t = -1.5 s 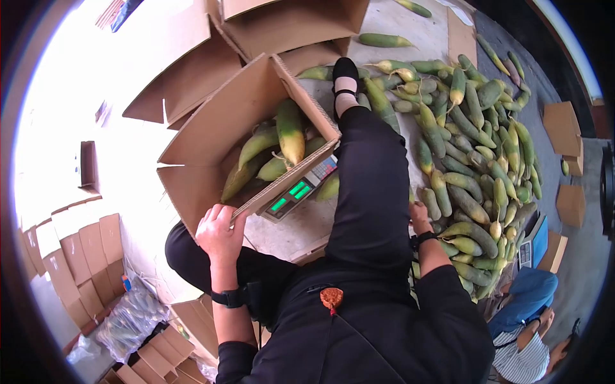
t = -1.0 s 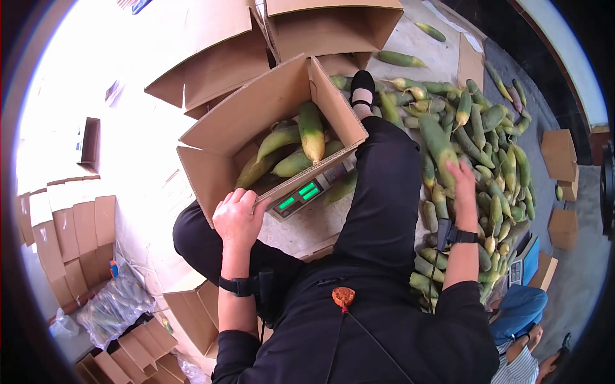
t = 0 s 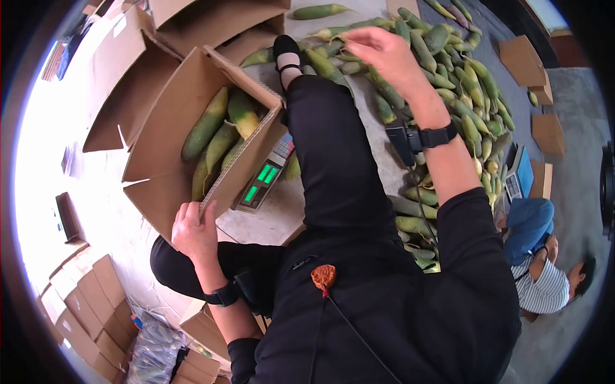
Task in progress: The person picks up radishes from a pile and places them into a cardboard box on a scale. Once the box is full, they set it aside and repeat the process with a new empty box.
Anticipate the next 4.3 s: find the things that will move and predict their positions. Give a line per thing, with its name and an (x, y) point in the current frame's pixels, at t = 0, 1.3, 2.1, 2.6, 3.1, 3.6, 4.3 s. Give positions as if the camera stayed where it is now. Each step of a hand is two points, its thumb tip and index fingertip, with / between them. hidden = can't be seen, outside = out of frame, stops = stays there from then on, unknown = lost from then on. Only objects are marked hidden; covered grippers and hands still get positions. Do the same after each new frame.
long tapered green radish: hidden hidden hidden (372, 64) (205, 140) (205, 157) (215, 150)
right hand: (352, 51)/(347, 41) (398, 205)/(397, 200) (392, 196)/(395, 184) (373, 91)/(373, 61) (179, 163)/(158, 158) (183, 175)/(183, 174) (408, 137)/(407, 133)

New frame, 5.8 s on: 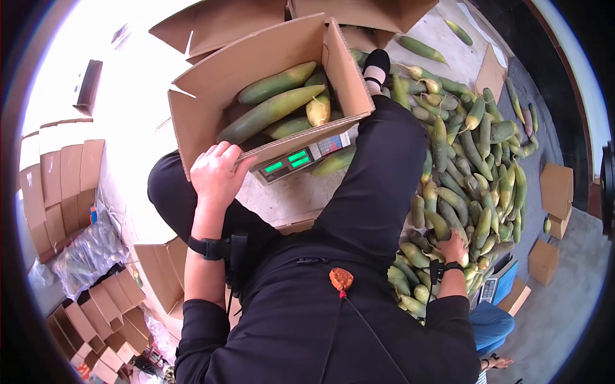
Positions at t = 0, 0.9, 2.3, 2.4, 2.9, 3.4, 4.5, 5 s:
curved dark green radish: (445, 255) (251, 79) (269, 88) stops
yellow-green radish with curly root: (444, 290) (444, 290) (444, 290) (444, 290) (442, 290) (444, 282) (241, 107) (275, 132)
left hand: (253, 158)/(236, 158) (245, 159)/(235, 156) (184, 130)/(180, 120) (188, 128)/(182, 117) (193, 127)/(186, 112) (195, 126)/(180, 103) (189, 125)/(172, 107) (191, 124)/(173, 106)
right hand: (440, 245)/(452, 230) (260, 79)/(242, 61) (416, 244)/(412, 249) (421, 248)/(417, 253) (430, 252)/(427, 251) (447, 255)/(444, 253) (261, 92)/(263, 106) (423, 96)/(413, 88)

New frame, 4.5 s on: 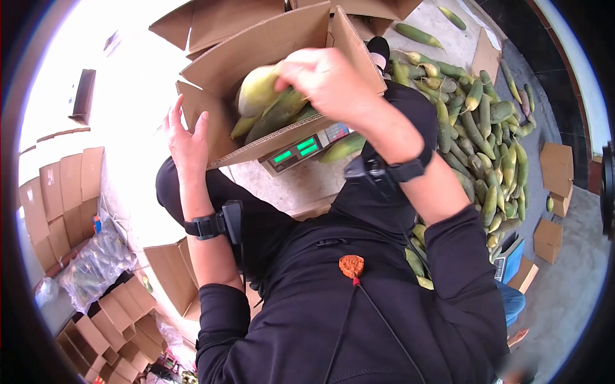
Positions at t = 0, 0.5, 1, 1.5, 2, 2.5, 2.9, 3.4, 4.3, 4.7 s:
yellow-green radish with curly root: (259, 90) (285, 119) stops
plump pale green radish: hidden hidden hidden hidden (412, 255) (424, 230) (465, 134) (393, 29) (271, 93) (271, 93)
left hand: (202, 114)/(182, 97) (203, 113)/(183, 96) (194, 111)/(175, 100) (191, 110)/(173, 99) (190, 109)/(171, 98) (192, 107)/(173, 96) (190, 107)/(172, 97) (189, 107)/(171, 97) (188, 112)/(176, 100) (140, 153)/(131, 144)
right hand: (287, 70)/(287, 85) (433, 75)/(423, 68) (447, 190)/(446, 188) (404, 245)/(402, 237) (400, 252)/(401, 245) (426, 221)/(435, 214) (463, 138)/(478, 128) (421, 35)/(440, 14) (364, 35)/(365, 33) (357, 39)/(359, 37)

